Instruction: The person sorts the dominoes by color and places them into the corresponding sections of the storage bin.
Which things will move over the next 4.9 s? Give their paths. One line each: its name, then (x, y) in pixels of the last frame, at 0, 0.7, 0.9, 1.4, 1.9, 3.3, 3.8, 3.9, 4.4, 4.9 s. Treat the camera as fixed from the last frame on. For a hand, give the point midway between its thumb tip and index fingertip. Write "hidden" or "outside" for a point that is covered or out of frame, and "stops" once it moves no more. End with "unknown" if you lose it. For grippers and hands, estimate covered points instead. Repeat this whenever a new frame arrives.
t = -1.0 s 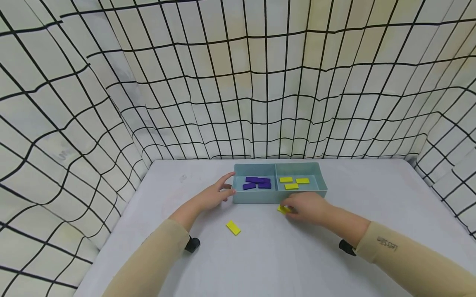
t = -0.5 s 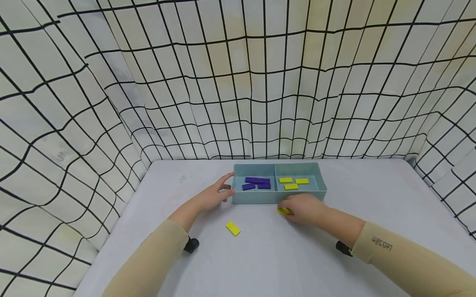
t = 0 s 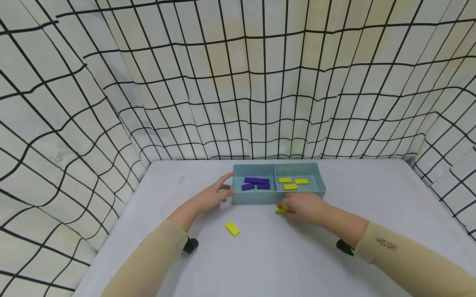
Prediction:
yellow domino: (283, 209) (288, 197) (294, 191) (303, 184) (304, 186) stops
right hand: (273, 212) (279, 201) (285, 193) (293, 186) (296, 186) (292, 182) (290, 179) (289, 179) (284, 186) (272, 200)

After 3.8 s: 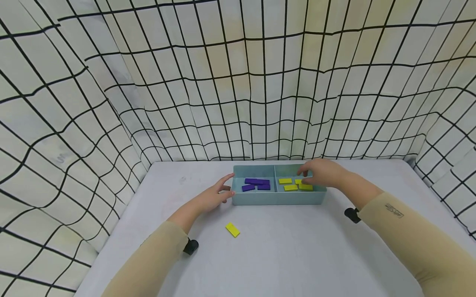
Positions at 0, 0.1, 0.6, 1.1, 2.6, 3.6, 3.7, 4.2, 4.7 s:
yellow domino: (233, 230) (233, 230) (233, 230) (233, 230) (233, 230) (235, 226) (237, 224) (242, 217) (258, 201)
right hand: (290, 179) (289, 180) (284, 187) (272, 201) (225, 227) (224, 229) (225, 228) (230, 219) (245, 203)

